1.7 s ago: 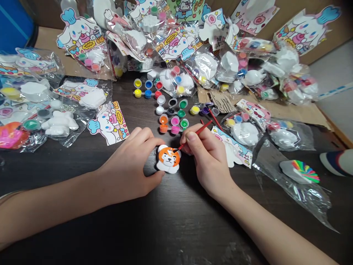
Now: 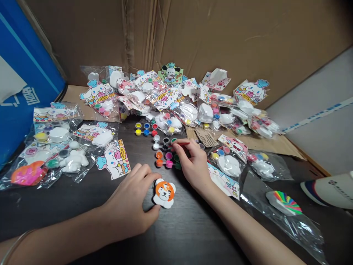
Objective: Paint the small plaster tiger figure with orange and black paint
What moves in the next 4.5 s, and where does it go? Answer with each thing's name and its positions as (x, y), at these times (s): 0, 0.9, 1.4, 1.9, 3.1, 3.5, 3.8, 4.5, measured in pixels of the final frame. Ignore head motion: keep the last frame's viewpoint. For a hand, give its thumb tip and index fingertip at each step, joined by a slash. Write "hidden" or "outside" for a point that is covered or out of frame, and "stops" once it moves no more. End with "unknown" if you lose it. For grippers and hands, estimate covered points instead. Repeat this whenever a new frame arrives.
thin red paintbrush: (182, 145) (188, 169) stops
right hand: (174, 143)/(171, 147) (181, 164)/(181, 176) (178, 166)/(179, 179) (179, 166)/(179, 178) stops

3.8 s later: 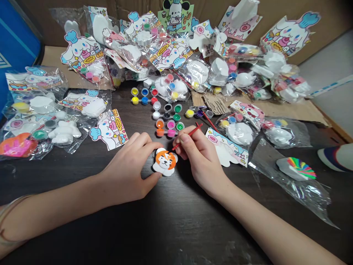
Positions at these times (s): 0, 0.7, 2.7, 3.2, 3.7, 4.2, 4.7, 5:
thin red paintbrush: (188, 136) (188, 136) hidden hidden (272, 81) (186, 101) (182, 104) (194, 100)

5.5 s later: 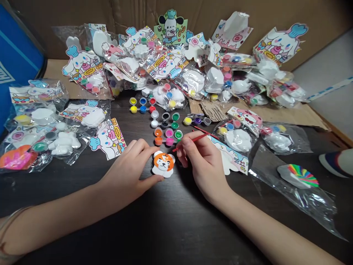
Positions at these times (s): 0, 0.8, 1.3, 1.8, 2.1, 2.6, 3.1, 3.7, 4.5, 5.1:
right hand: (181, 136)/(182, 146) (176, 137)/(177, 147) (177, 137)/(177, 146) (176, 137)/(176, 146) (177, 140)/(179, 149) (180, 137)/(179, 149) (177, 139)/(175, 151) (176, 141)/(174, 152) (175, 145)/(173, 155) (174, 146)/(172, 157)

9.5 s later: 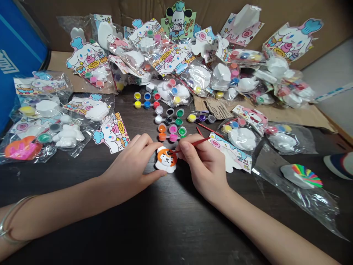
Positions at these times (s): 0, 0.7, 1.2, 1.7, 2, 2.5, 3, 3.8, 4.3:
thin red paintbrush: (190, 146) (188, 143) (189, 144) (189, 145) (190, 146) (190, 145) (191, 145) (199, 140) (192, 141)
right hand: (179, 143)/(176, 153) (182, 140)/(177, 151) (180, 141)/(177, 151) (182, 141)/(179, 152) (181, 142)/(178, 153) (181, 142)/(178, 155) (185, 141)/(181, 153) (192, 133)/(187, 149) (180, 137)/(180, 152)

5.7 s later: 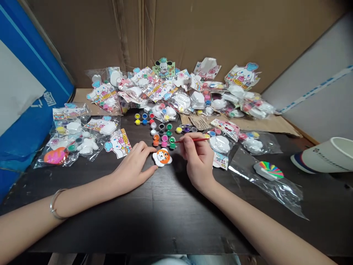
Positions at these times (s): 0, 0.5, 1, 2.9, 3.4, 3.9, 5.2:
thin red paintbrush: (192, 141) (193, 135) (192, 134) outside outside outside outside
left hand: (155, 164)/(158, 153) (153, 163)/(157, 153) (153, 164)/(156, 156) (152, 164)/(150, 163) stops
right hand: (184, 135)/(181, 142) (189, 128)/(186, 136) (189, 125)/(187, 136) (350, 152)/(352, 153) outside (352, 142)/outside outside

